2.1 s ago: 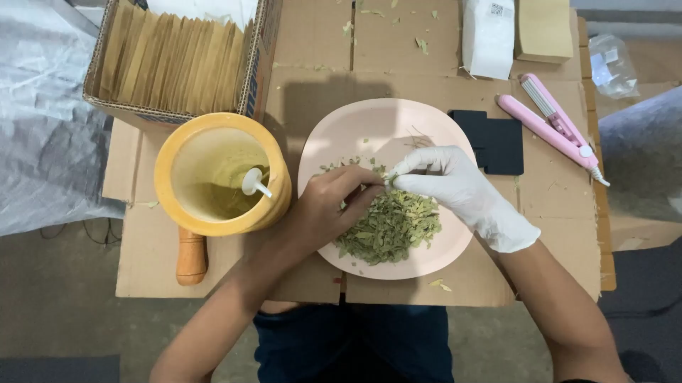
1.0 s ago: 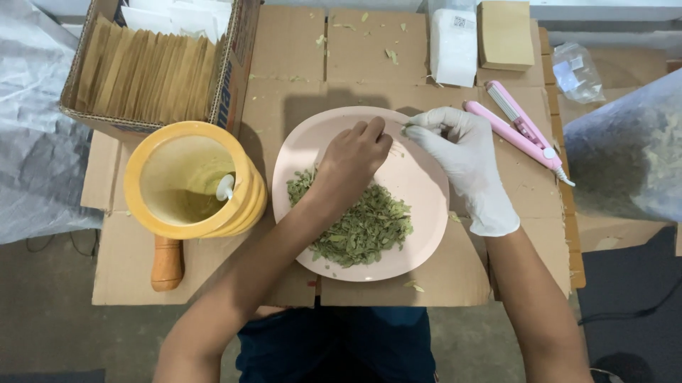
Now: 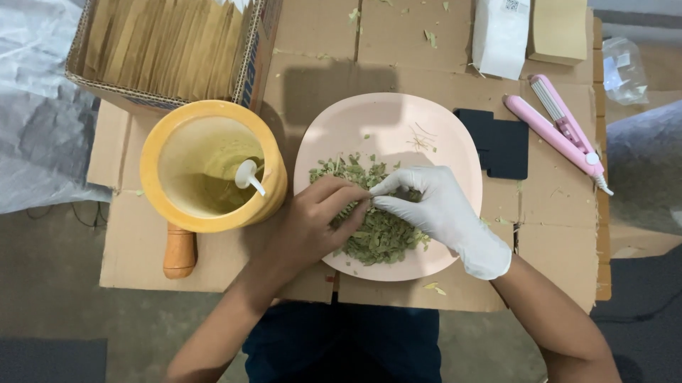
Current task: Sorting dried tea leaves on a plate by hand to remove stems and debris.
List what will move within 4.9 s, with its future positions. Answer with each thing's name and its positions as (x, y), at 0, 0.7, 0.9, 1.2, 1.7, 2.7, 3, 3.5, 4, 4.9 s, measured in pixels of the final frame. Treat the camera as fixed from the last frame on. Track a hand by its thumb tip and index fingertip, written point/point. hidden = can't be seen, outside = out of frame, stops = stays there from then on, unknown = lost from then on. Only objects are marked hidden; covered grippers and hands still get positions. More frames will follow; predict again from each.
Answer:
thin tea stem: hidden hidden hidden (366, 199) (367, 197) (419, 139) (419, 131) hidden hidden hidden
left hand: (365, 201)/(372, 197) (357, 192)/(359, 190) (362, 195)/(363, 193) (366, 199)/(366, 195) (366, 201)/(367, 188) (365, 203)/(365, 203) stops
right hand: (368, 205)/(368, 195) (369, 212)/(371, 193) (370, 209)/(370, 191) (367, 200)/(367, 197) (367, 200)/(366, 197) (424, 143)/(427, 134) (426, 136)/(430, 133) (431, 137)/(437, 133) (429, 138)/(433, 138) (370, 214)/(372, 198)

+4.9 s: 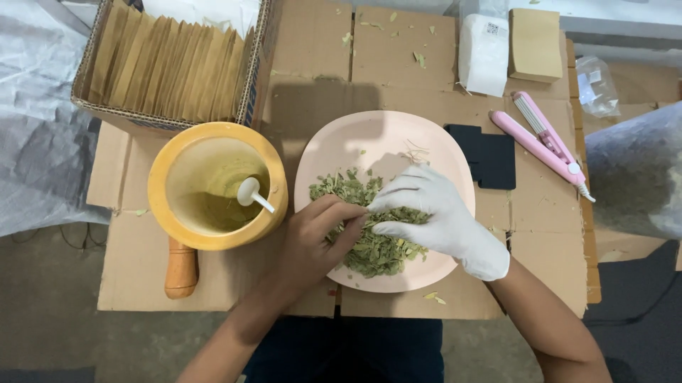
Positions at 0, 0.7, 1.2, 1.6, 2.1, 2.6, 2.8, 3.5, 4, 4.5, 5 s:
left hand: (363, 216)/(369, 216) (365, 214)/(367, 214) (359, 213)/(363, 203) (373, 225)/(374, 213) (417, 208)/(415, 198) (401, 218)/(398, 210) (395, 210)/(393, 206) (401, 209)/(397, 205) (398, 213)/(397, 199) (400, 214)/(396, 197) (393, 205)/(393, 199)
right hand: (369, 227)/(371, 211) (372, 211)/(373, 208) (425, 152)/(431, 150) (426, 152)/(428, 149) (429, 232)/(436, 210) (412, 222)/(421, 206) (415, 227)/(419, 211) (403, 222)/(411, 206) (409, 218)/(414, 204) (408, 217)/(416, 204) (417, 212)/(416, 201)

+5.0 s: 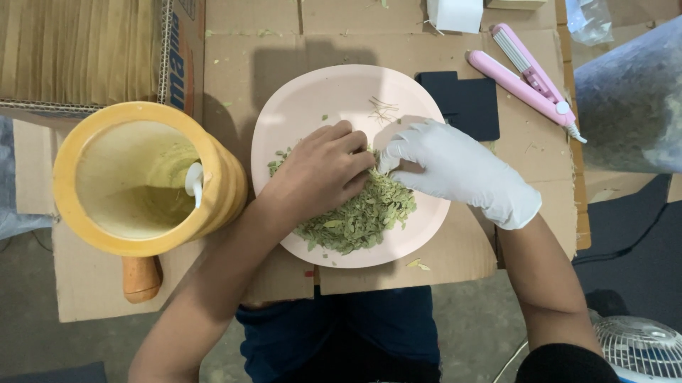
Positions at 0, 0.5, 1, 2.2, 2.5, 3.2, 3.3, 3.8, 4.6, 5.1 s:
left hand: (365, 174)/(365, 167) (354, 168)/(366, 172) (357, 159)/(367, 164) (345, 150)/(368, 149) (346, 147)/(356, 157) (332, 152)/(349, 161) (335, 153)/(348, 162) (348, 150)/(368, 157) (358, 152)/(372, 151) (373, 169)/(378, 178)
right hand: (392, 178)/(390, 166) (391, 169)/(382, 160) (391, 162)/(381, 153) (403, 151)/(392, 147) (411, 155)/(388, 154) (394, 154)/(368, 156) (391, 156)/(367, 159) (416, 147)/(395, 143) (427, 151)/(401, 148) (428, 168)/(407, 171)

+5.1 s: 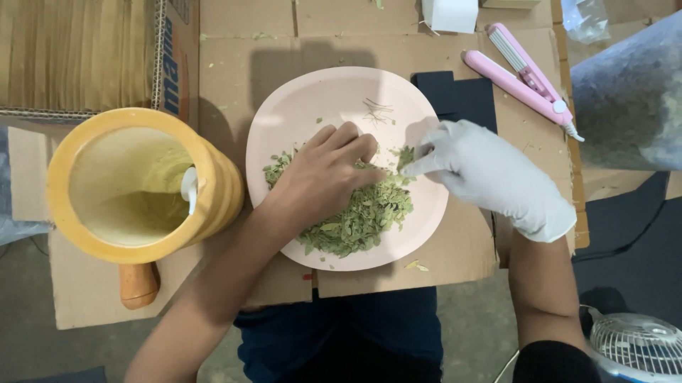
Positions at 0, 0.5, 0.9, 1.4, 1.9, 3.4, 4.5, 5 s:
left hand: (370, 171)/(375, 181) (370, 168)/(384, 184) (365, 159)/(386, 174) (356, 158)/(375, 173) (352, 160)/(368, 177) (352, 154)/(375, 163) (348, 145)/(364, 155) (377, 189)/(377, 154)
right hand: (425, 169)/(404, 173) (429, 173)/(410, 174) (439, 157)/(416, 158) (423, 164)/(402, 165) (418, 166)/(395, 167) (434, 173)/(414, 178) (416, 174)/(403, 160) (394, 191)/(406, 165)

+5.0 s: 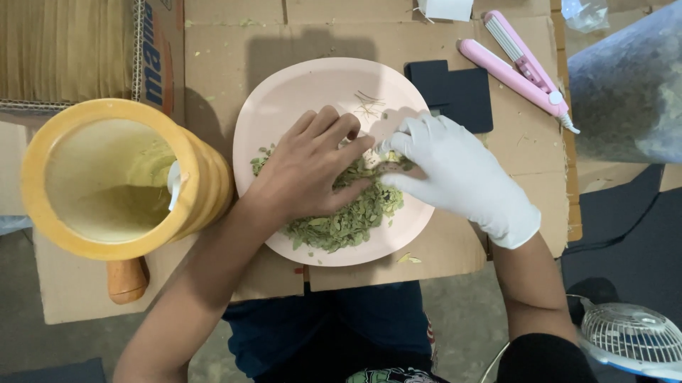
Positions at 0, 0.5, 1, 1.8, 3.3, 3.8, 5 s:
left hand: (368, 181)/(368, 146) (362, 180)/(362, 180) (358, 187)/(373, 195) (351, 175)/(369, 184) (357, 160)/(362, 160) (356, 169)/(375, 183) (374, 191)/(377, 187)
right hand: (387, 183)/(399, 157) (394, 187)/(393, 166) (399, 185)/(402, 169) (406, 170)/(418, 163) (424, 134)/(431, 133) (411, 183)/(406, 187) (385, 201)/(399, 190)

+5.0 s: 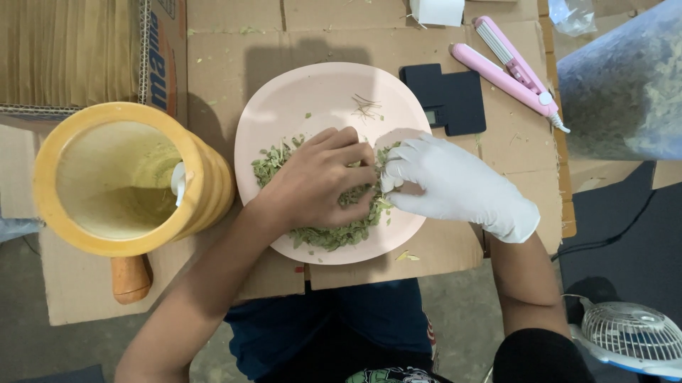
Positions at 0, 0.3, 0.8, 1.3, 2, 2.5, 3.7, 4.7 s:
thin tea stem: hidden hidden hidden (370, 156) (373, 110) (372, 109) hidden hidden
left hand: (373, 190)/(375, 186) (374, 198)/(374, 194) (367, 192)/(362, 199) (364, 161)/(360, 167) (321, 133)/(337, 122) (360, 177)/(364, 170) (354, 174)/(364, 180) (360, 165)/(372, 176)
right hand: (383, 201)/(397, 189) (380, 200)/(395, 190) (380, 206)/(394, 182) (375, 168)/(390, 163) (385, 118)/(401, 118) (383, 125)/(397, 116) (389, 171)/(397, 159) (392, 163)/(402, 150)

